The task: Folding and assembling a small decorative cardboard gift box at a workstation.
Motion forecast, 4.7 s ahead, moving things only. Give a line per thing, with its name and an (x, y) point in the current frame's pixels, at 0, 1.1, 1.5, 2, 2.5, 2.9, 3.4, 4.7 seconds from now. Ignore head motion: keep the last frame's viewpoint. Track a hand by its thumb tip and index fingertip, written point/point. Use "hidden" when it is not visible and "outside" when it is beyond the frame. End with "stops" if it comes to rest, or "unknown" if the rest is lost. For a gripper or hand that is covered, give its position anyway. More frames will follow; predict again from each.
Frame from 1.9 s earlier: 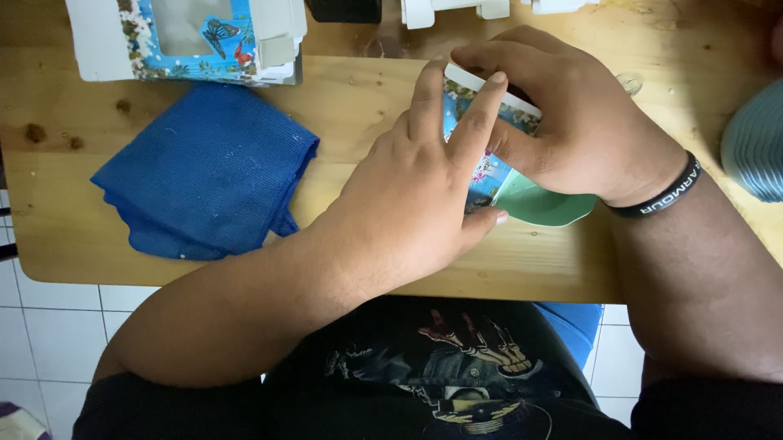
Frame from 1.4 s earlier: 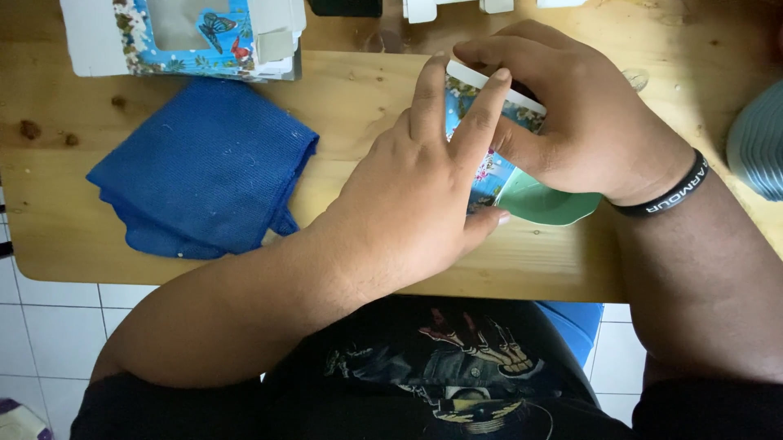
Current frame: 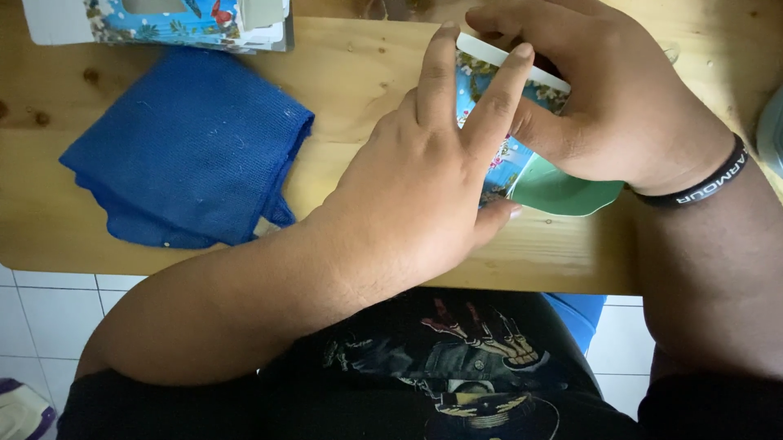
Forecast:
blue windowed gift box: (502, 122) (505, 123) (508, 112) (521, 98) (529, 100) (531, 66) (551, 30) outside
left hand: (508, 204)/(520, 52) (514, 205)/(524, 57) (511, 190)/(531, 54) (531, 154)/(545, 6) (530, 126)/outside (506, 61)/outside (517, 59)/outside (460, 51)/outside
right hand: (505, 101)/(479, 18) (506, 100)/(499, 67) (496, 88)/(473, 30) (511, 66)/outside (536, 60)/outside (574, 33)/outside (615, 4)/outside (600, 14)/outside

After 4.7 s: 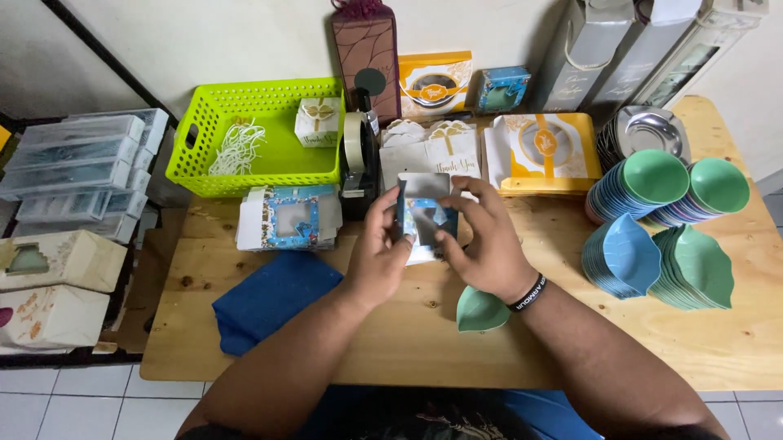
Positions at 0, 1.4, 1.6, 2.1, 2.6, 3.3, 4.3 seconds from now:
blue windowed gift box: (427, 220) (436, 219) (432, 222) (443, 210) (442, 209) (431, 222) (428, 224)
left hand: (409, 244)/(397, 192) (414, 237)/(408, 210) (425, 239)/(416, 214) (423, 236)/(412, 210) (439, 250)/(416, 224) (430, 246)/(419, 207) (434, 244)/(413, 204)
right hand: (440, 227)/(441, 200) (455, 228)/(481, 176) (451, 233)/(476, 179) (456, 222)/(498, 161) (460, 216)/(479, 164) (437, 237)/(450, 172) (439, 243)/(443, 180)

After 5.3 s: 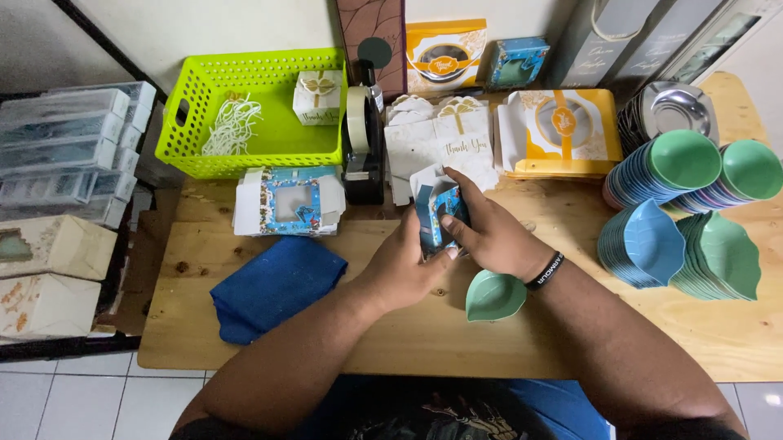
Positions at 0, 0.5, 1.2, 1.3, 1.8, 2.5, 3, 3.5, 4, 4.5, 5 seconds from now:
left hand: (454, 247)/(432, 206) (454, 261)/(431, 223) (453, 260)/(430, 222) (454, 261)/(430, 223) (453, 260)/(426, 224) (456, 274)/(427, 217) (447, 258)/(428, 213) (450, 259)/(437, 220) (450, 249)/(437, 219) (444, 231)/(427, 209) (440, 231)/(431, 210)
right hand: (442, 218)/(443, 167) (441, 216)/(441, 172) (443, 218)/(444, 168) (444, 218)/(445, 170) (443, 219)/(443, 172) (444, 218)/(440, 177) (456, 206)/(457, 156) (453, 209)/(454, 159) (447, 210)/(451, 153) (447, 218)/(453, 159) (448, 221)/(452, 161)

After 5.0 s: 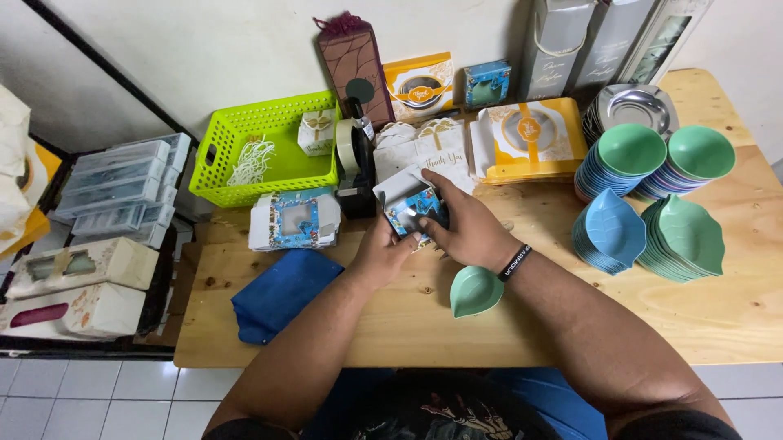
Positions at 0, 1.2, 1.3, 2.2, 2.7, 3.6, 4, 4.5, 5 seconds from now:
blue windowed gift box: (414, 209) (420, 214) (420, 212) (420, 213) (419, 211) (420, 213) (420, 214) (422, 221) (423, 225)
left hand: (423, 234)/(415, 217) (426, 245)/(414, 230) (425, 245)/(413, 231) (426, 247)/(412, 230) (426, 246)/(412, 231) (427, 250)/(416, 226) (425, 251)/(414, 229) (430, 259)/(418, 231) (433, 269)/(422, 237)
right hand: (424, 223)/(424, 171) (420, 221)/(424, 173) (420, 221)/(424, 173) (423, 224)/(425, 175) (424, 224)/(425, 175) (426, 224)/(425, 178) (425, 225)/(422, 177) (425, 219)/(419, 180) (424, 216)/(417, 188)

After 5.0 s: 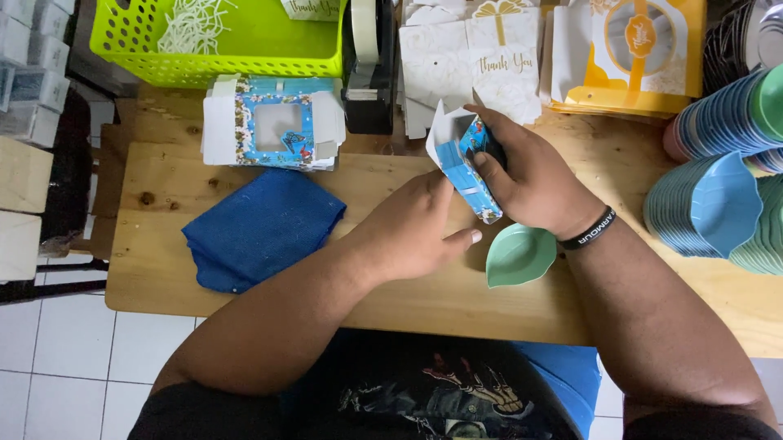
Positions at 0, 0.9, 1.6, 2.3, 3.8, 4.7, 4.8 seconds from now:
blue windowed gift box: (467, 164) (469, 152) (460, 150) (450, 164) (461, 198) stops
green leaf-shaped dish: (521, 255) (521, 255) (521, 255) (521, 255) (494, 156) (459, 161) (463, 165)
left hand: (474, 228)/(460, 180) (475, 222)/(456, 179) (450, 172)/(430, 108) (461, 171)/(419, 110) (459, 184)/(453, 127) (461, 179)/(437, 110) (463, 183)/(447, 113)
right hand: (474, 153)/(466, 106) (484, 145)/(482, 94) (477, 154)/(485, 98) (464, 171)/(472, 118) (535, 149)/(544, 144) (497, 149)/(504, 143) (491, 160)/(488, 131)

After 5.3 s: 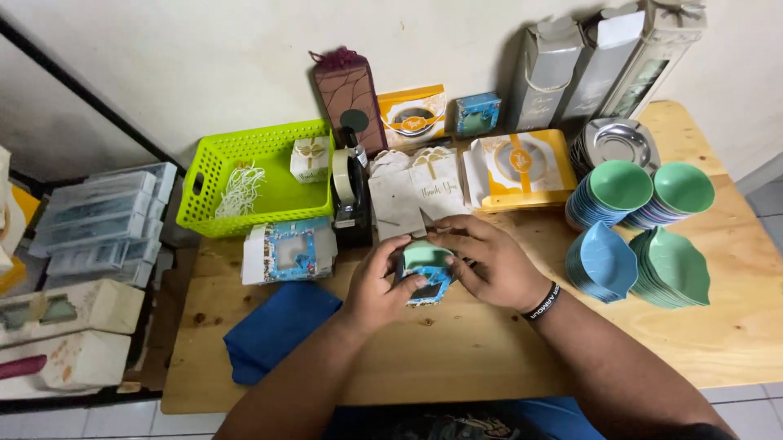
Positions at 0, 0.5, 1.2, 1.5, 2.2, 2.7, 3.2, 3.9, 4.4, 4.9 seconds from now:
green leaf-shaped dish: (425, 260) (421, 285) (418, 275) (422, 276) (426, 273) (426, 275) (429, 281) (431, 280) (429, 281) (416, 276)
left hand: (423, 278)/(406, 239) (421, 273)/(407, 245) (406, 267)/(410, 249) (414, 266)/(413, 247) (412, 264)/(404, 246) (408, 265)/(394, 251) (408, 264)/(410, 257) (413, 269)/(412, 254) (416, 268)/(416, 252) (407, 255)/(394, 239)
right hand: (448, 257)/(431, 237) (433, 289)/(417, 266) (429, 281)/(432, 260) (431, 273)/(434, 256) (438, 264)/(441, 252) (434, 264)/(436, 250) (434, 266)/(439, 261) (446, 259)/(441, 244) (433, 273)/(424, 254) (430, 276)/(416, 240)

